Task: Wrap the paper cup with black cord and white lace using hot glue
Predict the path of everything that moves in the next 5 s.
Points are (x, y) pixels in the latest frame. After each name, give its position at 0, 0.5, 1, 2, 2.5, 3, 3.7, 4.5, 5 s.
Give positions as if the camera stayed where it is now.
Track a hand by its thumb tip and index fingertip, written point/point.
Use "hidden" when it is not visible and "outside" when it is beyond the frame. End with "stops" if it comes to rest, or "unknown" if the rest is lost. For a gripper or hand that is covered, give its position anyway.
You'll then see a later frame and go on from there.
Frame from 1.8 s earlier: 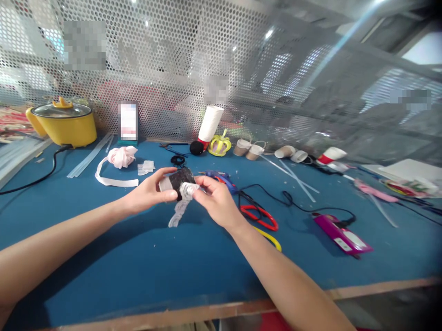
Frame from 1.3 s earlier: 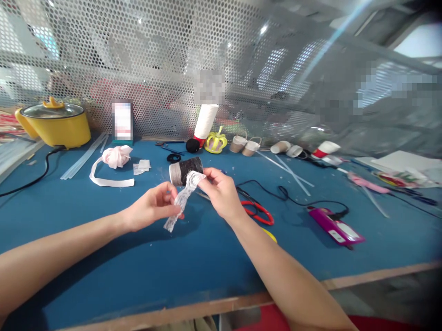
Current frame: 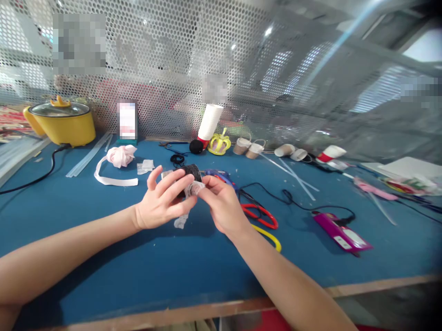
paper cup wrapped with black cord: (184, 179) (177, 184) (171, 194) (165, 200) (164, 201) (161, 205) (158, 212) (177, 195) (177, 190)
white lace strip: (189, 196) (176, 210) (168, 179) (169, 185) (169, 188) (169, 194) (171, 200) (186, 185) (185, 184)
left hand: (184, 198)/(196, 204) (185, 194)/(183, 192) (171, 166)/(165, 170) (173, 170)/(169, 176) (176, 174)/(168, 179) (175, 174)/(168, 183) (178, 184)/(173, 190) (180, 190)/(185, 194) (188, 206)/(180, 188)
right hand: (193, 186)/(194, 187) (189, 194)/(190, 196) (185, 202)/(189, 206) (182, 209)/(188, 214) (180, 212)/(189, 219) (179, 216)/(185, 222) (178, 220)/(182, 224) (197, 184)/(189, 193) (187, 190)/(189, 195)

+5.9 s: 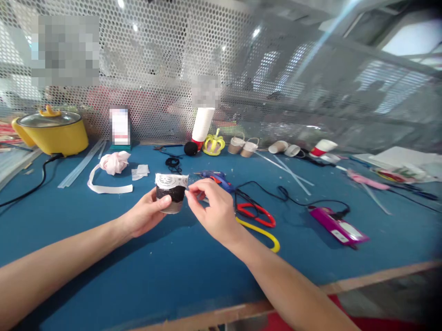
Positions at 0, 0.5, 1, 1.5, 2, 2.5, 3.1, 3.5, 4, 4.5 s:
paper cup wrapped with black cord: (171, 193) (172, 196) (173, 196) (172, 196) (173, 202) (171, 197) (173, 189) (168, 186) (167, 190) (170, 190)
white lace strip: (171, 181) (174, 185) (175, 185) (175, 190) (174, 193) (175, 190) (179, 201) (175, 196) (178, 196) (179, 200)
left hand: (173, 197)/(179, 187) (177, 202)/(179, 183) (177, 202)/(181, 187) (185, 216)/(175, 184) (187, 223)/(176, 189) (169, 190)/(160, 174) (170, 189)/(170, 183) (171, 190)/(168, 181) (166, 180)/(172, 187) (179, 203)/(170, 185)
right hand: (192, 192)/(191, 194) (192, 192)/(188, 196) (192, 194)/(188, 202) (180, 198)/(187, 200) (178, 199)/(184, 205) (183, 195)/(186, 204) (184, 196)/(183, 201) (192, 187)/(188, 181) (186, 191)/(188, 181) (180, 197)/(185, 201)

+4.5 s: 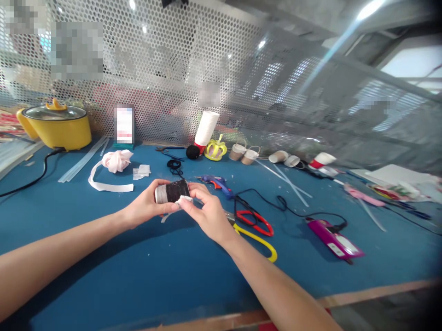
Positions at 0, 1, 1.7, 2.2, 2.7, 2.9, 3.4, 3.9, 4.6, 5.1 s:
blue hot glue gun: (218, 184) (223, 168) (216, 191) stops
left hand: (181, 205)/(172, 187) (174, 201)/(170, 182) (171, 200)/(167, 186) (171, 197)/(166, 186) (171, 198)/(166, 186) (172, 198)/(166, 186) (171, 197)/(166, 186) (171, 196)/(166, 185) (171, 202)/(166, 185) (171, 199)/(165, 184)
right hand: (182, 199)/(186, 204) (218, 181)/(217, 178) (209, 201)/(213, 207) (210, 202)/(215, 210) (210, 202)/(219, 214) (210, 201)/(219, 211) (209, 200)/(216, 211) (209, 201)/(212, 211) (208, 194)/(209, 207) (208, 198)/(209, 209)

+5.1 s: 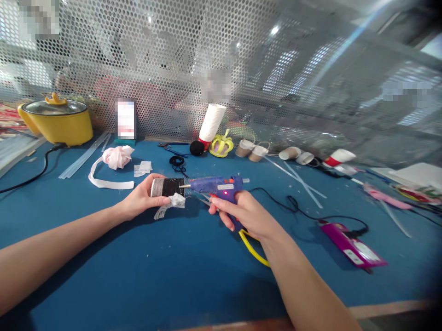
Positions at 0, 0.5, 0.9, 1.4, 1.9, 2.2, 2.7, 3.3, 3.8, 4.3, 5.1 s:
right hand: (211, 199)/(212, 211) (212, 200)/(213, 212) (213, 194)/(212, 208) (214, 196)/(214, 211) (213, 193)/(214, 206) (214, 193)/(214, 205) (215, 196)/(217, 210) (216, 194)/(222, 210) (217, 197)/(225, 212) (215, 193)/(222, 208) (213, 198)/(218, 213)

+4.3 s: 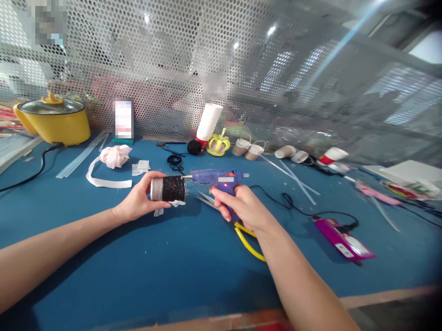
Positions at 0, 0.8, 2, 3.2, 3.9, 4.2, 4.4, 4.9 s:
paper cup wrapped with black cord: (168, 189) (165, 182) (162, 179) (162, 177) (164, 180) (164, 182) (166, 182) (181, 171)
white lace strip: (173, 204) (171, 196) (172, 190) (172, 188) (173, 192) (173, 193) (174, 193) (182, 184)
blue hot glue gun: (220, 180) (218, 183) (233, 169) (208, 171) (207, 176) stops
left hand: (169, 203)/(164, 178) (169, 196)/(160, 174) (166, 191)/(159, 176) (167, 190)/(158, 174) (171, 194)/(163, 177) (171, 193)/(164, 179) (171, 193)/(167, 180) (176, 203)/(173, 194)
right hand: (211, 190)/(218, 205) (209, 194)/(214, 209) (224, 173)/(229, 179) (209, 172)/(215, 180) (178, 190)/(178, 190) (179, 194)/(177, 189) (180, 188)/(179, 188) (191, 177)/(191, 177)

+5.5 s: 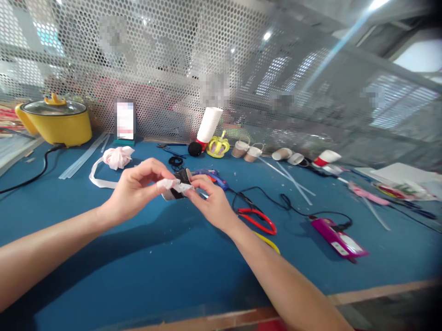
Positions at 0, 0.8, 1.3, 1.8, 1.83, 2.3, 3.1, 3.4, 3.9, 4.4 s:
paper cup wrapped with black cord: (178, 185) (163, 203) (159, 207) (159, 206) (159, 206) (160, 206) (159, 213) (162, 204) (171, 197) (174, 190)
white lace strip: (173, 186) (165, 181) (165, 187) (167, 189) (167, 189) (167, 189) (167, 201) (175, 192) (178, 186) (179, 185)
left hand: (174, 183)/(172, 182) (161, 164)/(161, 165) (168, 173)/(166, 174) (170, 179)/(167, 179) (169, 178)/(167, 178) (167, 175)/(164, 178) (174, 188)/(171, 188) (169, 173)/(173, 188) (180, 194)/(178, 185) (185, 209)/(172, 174)
right hand: (186, 190)/(187, 193) (177, 208)/(182, 213) (174, 214)/(178, 219) (175, 212)/(179, 217) (175, 212)/(180, 217) (176, 212)/(182, 218) (172, 220)/(177, 225) (180, 207)/(182, 210) (185, 192)/(184, 199) (184, 190)/(184, 191)

